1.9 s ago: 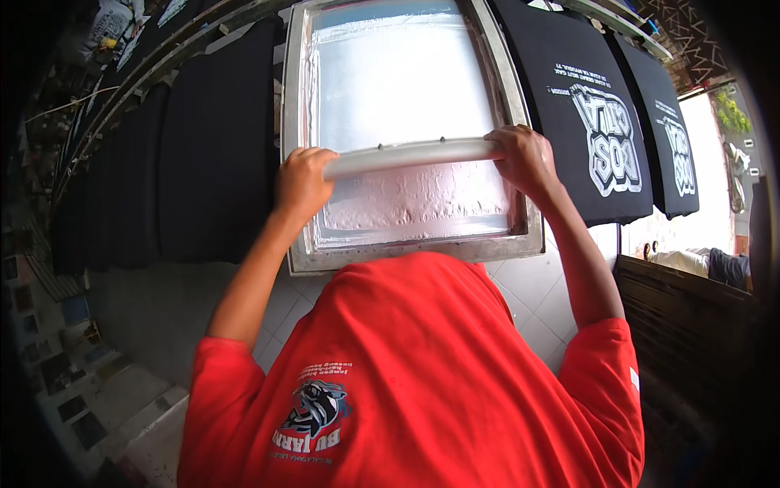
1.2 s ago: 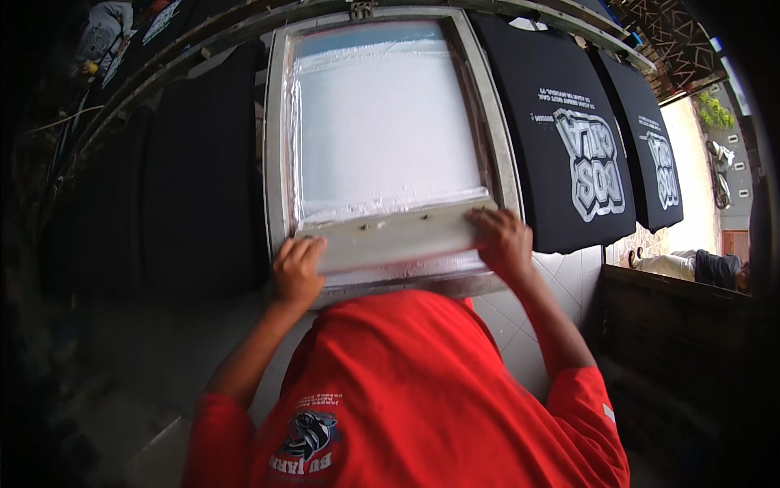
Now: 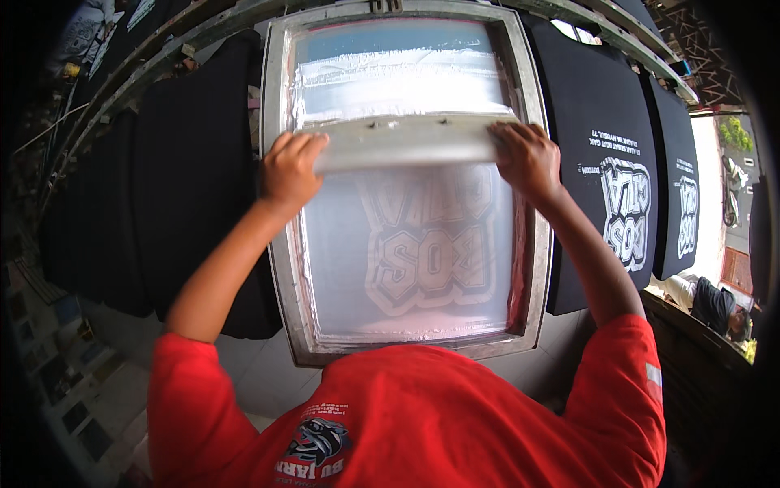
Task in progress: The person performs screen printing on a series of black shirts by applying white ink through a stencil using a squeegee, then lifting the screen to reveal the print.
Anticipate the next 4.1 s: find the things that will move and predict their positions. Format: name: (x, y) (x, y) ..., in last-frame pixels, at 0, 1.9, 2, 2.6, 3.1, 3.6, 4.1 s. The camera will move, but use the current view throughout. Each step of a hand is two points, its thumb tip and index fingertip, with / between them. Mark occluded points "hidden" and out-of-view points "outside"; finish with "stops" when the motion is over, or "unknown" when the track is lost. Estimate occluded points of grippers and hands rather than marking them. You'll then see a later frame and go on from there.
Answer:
metal-handled squeegee: (409, 142) (419, 260) (418, 250) (403, 57) (429, 318) (425, 327) (419, 312)
left hand: (309, 159)/(324, 139) (321, 285)/(336, 266) (320, 270)/(335, 251) (311, 78)/(313, 58) (328, 338)/(342, 322) (362, 354)/(357, 339) (304, 305)/(299, 298)
right hand: (502, 149)/(492, 127) (511, 269)/(503, 253) (513, 254)/(504, 238) (498, 79)/(489, 57) (521, 324)/(517, 313) (486, 345)/(495, 328) (534, 292)/(541, 282)

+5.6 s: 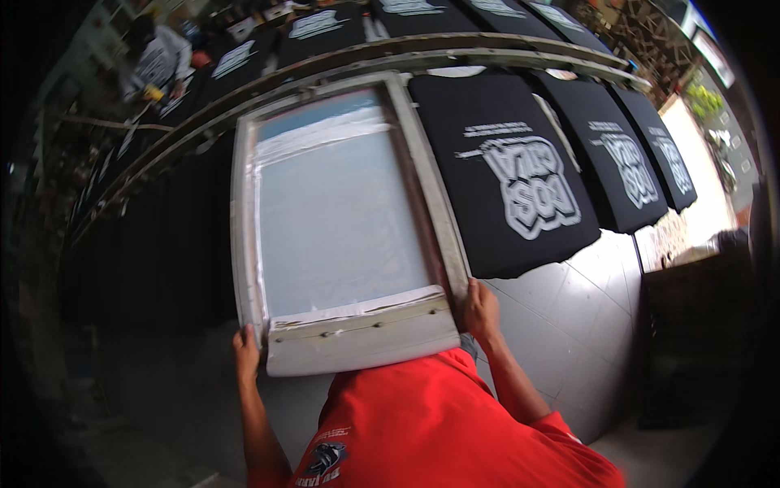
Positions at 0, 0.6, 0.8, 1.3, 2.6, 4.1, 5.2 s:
metal-handled squeegee: (361, 337) (354, 316) (357, 304) (363, 308) (333, 290) (319, 124) (319, 191)
metal screen printing frame: (341, 217) (333, 205) (338, 197) (346, 197) (342, 206) stops
left hand: (244, 325)/(249, 329) (250, 301)/(253, 311) (256, 291)/(258, 301) (264, 293)/(264, 301) (249, 303)/(252, 305) (268, 146)/(272, 134) (255, 215)/(255, 200)
right hand: (471, 276)/(466, 293) (462, 261)/(461, 284) (466, 248)/(465, 273) (466, 250)/(466, 273) (409, 289)/(407, 271) (376, 116)/(374, 105) (388, 175)/(393, 163)

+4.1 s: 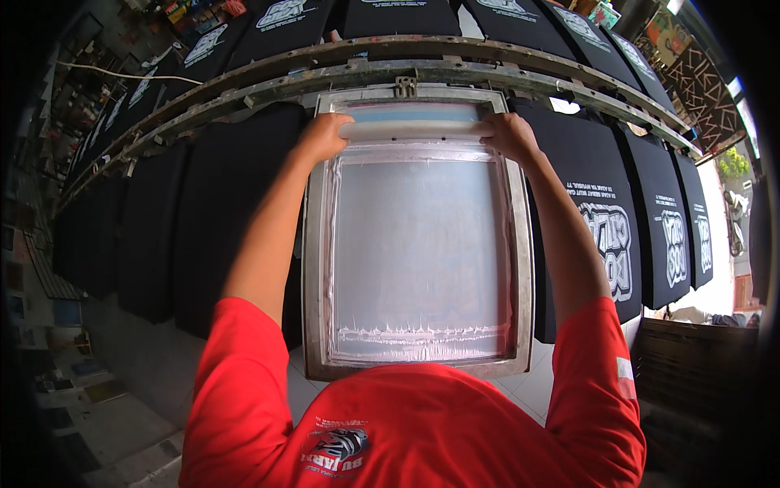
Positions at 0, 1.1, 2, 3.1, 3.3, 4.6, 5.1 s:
metal-handled squeegee: (417, 131) (419, 230) (412, 152) (421, 354) (422, 345) (421, 374) (420, 368)
left hand: (346, 142)/(352, 126) (334, 243)/(335, 223) (337, 164)/(348, 147) (341, 357)/(353, 343) (341, 349)/(351, 335) (340, 381)/(352, 364) (338, 372)/(350, 357)
right hand: (485, 141)/(485, 128) (500, 228)/(507, 215) (485, 156)/(481, 148) (502, 349)/(495, 340) (503, 338)/(498, 329) (499, 373)/(493, 361) (498, 366)/(493, 355)

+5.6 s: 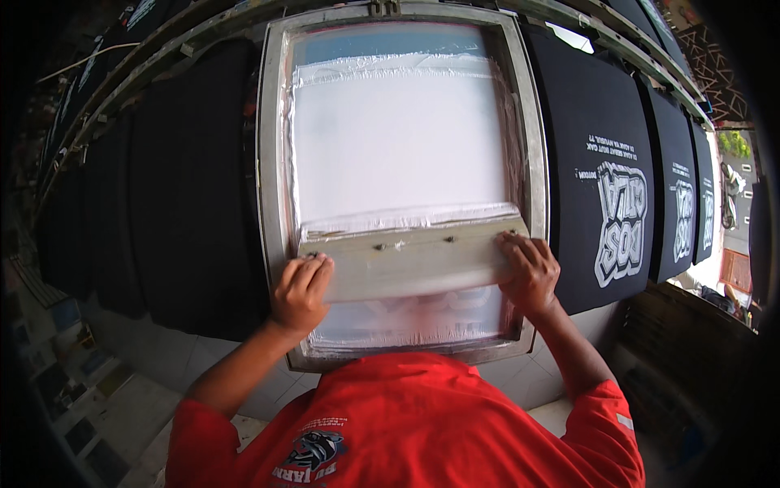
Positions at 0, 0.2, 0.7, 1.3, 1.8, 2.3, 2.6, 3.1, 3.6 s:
metal-handled squeegee: (414, 259) (410, 190) (401, 65) (412, 357) (413, 353) (412, 223) (409, 131) (402, 61) (421, 330)
left hand: (315, 276)/(327, 259) (309, 210)/(324, 185) (309, 90)/(310, 65) (324, 366)/(334, 351) (327, 361)/(335, 347) (314, 237)/(324, 222) (315, 151)/(321, 130) (311, 82)/(312, 60) (331, 340)/(338, 322)
right hand: (507, 258)/(501, 239) (506, 191)/(498, 170) (512, 82)/(504, 64) (497, 353)/(491, 343) (501, 346)/(495, 336) (510, 221)/(502, 205) (503, 129)/(499, 116) (487, 75)/(488, 58) (509, 320)/(504, 305)

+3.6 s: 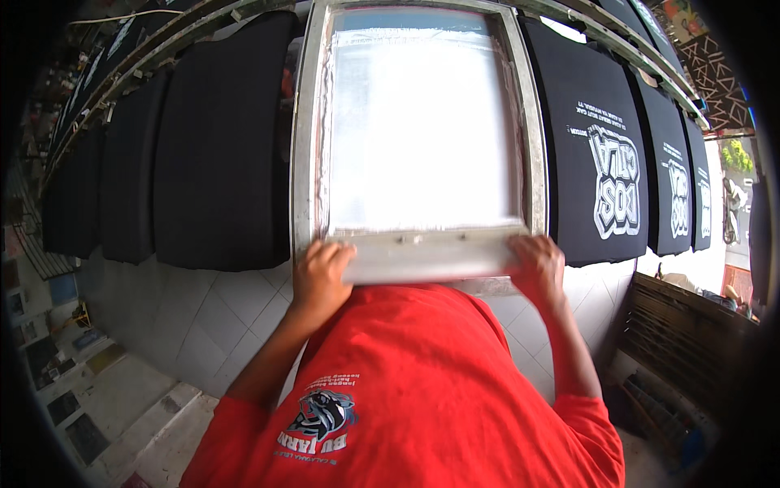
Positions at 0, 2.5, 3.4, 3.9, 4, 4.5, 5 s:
metal-handled squeegee: (431, 256) (421, 91) (420, 289) (421, 278) (421, 285) (424, 179) (415, 53)
left hand: (341, 267)/(351, 245) (337, 106)/(351, 86) (329, 295)/(342, 276) (328, 281)/(339, 266) (332, 292)/(343, 274) (333, 191)/(346, 174) (340, 65)/(343, 48)
right hand: (516, 256)/(511, 238) (501, 102)/(492, 87) (505, 293)/(498, 280) (513, 283)/(509, 269) (510, 288)/(504, 275) (511, 187)/(502, 168) (488, 67)/(482, 55)

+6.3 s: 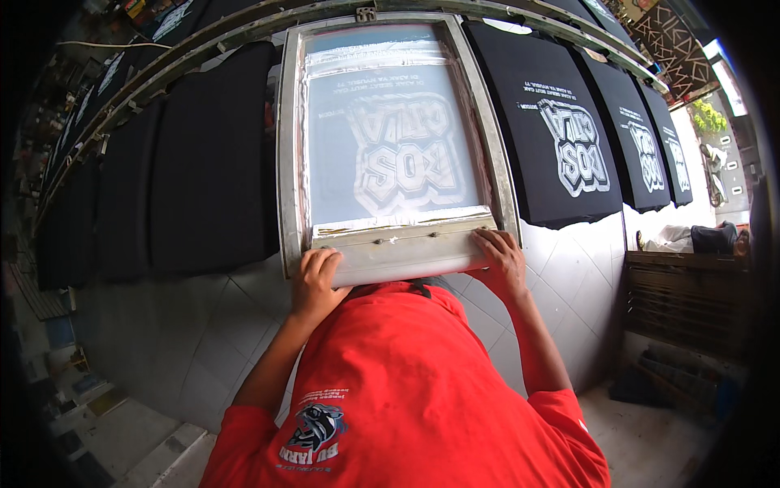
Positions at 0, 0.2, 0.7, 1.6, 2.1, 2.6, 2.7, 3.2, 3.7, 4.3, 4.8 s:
metal-handled squeegee: (408, 253) (408, 251) (404, 256) (404, 255) (405, 256) (406, 257) (407, 256) (358, 289) (231, 320) (211, 300) (216, 297)
metal screen printing frame: (392, 139) (392, 139) (391, 138) (389, 139) (391, 140) (389, 138) (389, 138) (343, 151) (212, 201) (205, 190) (218, 194)
left hand: (350, 280)/(340, 256) (334, 266)/(306, 239) (291, 239)/(290, 252) (288, 229)/(288, 237) (288, 228)/(288, 236) (287, 228)/(289, 237) (285, 228)/(287, 238) (225, 265)/(233, 270) (147, 305)/(155, 302) (141, 281)/(150, 285) (147, 269)/(158, 271)
right hand: (469, 267)/(476, 236) (492, 245)/(513, 218) (523, 217)/(504, 225) (519, 201)/(505, 218) (520, 200)/(509, 221) (522, 201)/(513, 223) (525, 199)/(517, 223) (495, 226)/(485, 237) (298, 267)/(308, 275) (279, 251)/(290, 256) (285, 258)/(295, 266)

